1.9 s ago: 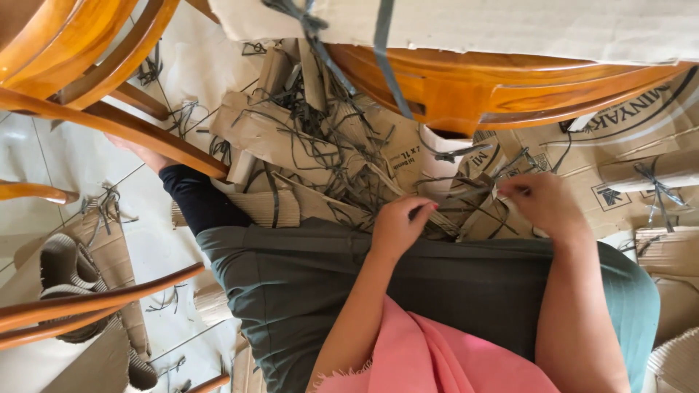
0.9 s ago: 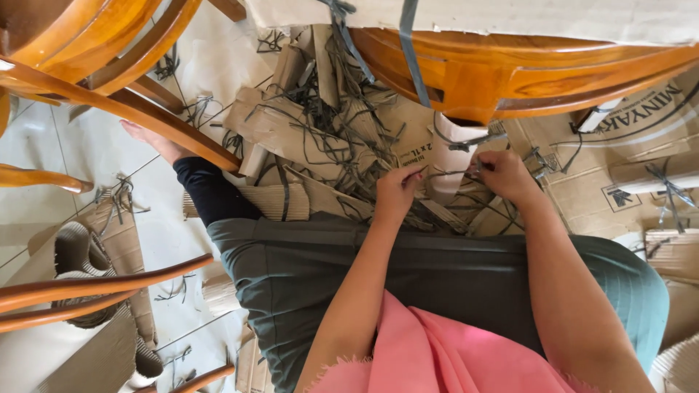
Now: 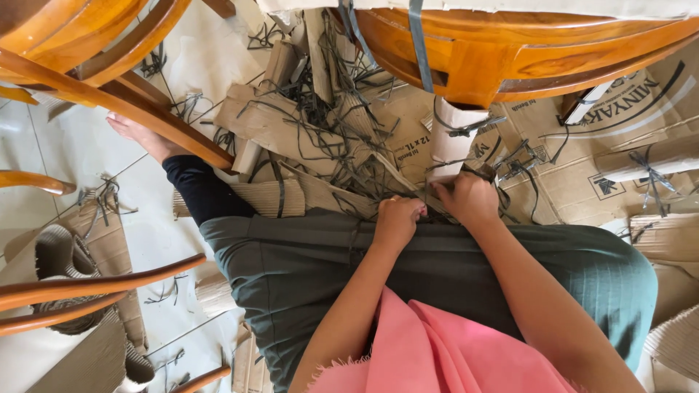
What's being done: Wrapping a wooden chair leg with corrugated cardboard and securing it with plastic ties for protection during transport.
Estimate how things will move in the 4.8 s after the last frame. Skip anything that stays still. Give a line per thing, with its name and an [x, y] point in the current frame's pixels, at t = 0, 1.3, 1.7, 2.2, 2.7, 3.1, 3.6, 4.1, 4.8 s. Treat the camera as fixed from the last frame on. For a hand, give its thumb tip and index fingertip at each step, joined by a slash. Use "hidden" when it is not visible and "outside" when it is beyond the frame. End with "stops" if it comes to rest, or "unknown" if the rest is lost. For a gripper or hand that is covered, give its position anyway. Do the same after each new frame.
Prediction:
left hand: [419, 211]/[422, 212] [440, 193]/[446, 190] [429, 187]/[428, 183] [429, 186]/[424, 176] [441, 198]/[444, 200] [408, 196]/[414, 195] [408, 173]/[414, 174] [402, 174]/[409, 174] [432, 186]/[431, 185]
right hand: [438, 189]/[457, 190] [452, 195]/[444, 183] [445, 195]/[436, 195] [444, 193]/[440, 196] [448, 199]/[443, 197] [447, 199]/[452, 198] [439, 207]/[437, 213] [443, 196]/[448, 199] [448, 192]/[447, 194]

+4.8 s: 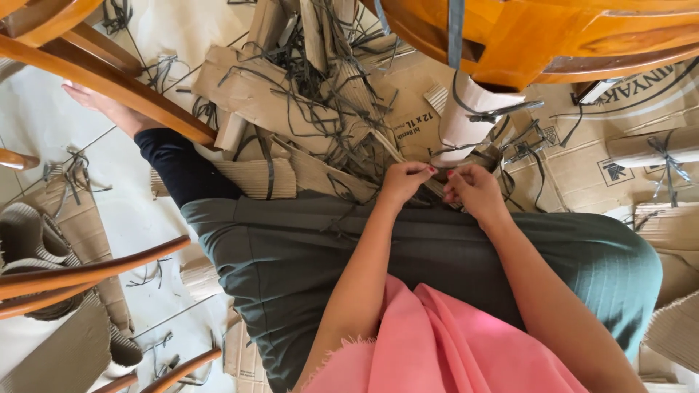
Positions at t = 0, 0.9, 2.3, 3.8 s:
right hand: [451, 176]/[449, 177] [455, 185]/[455, 185] [437, 177]/[442, 175] [436, 180]/[440, 174]

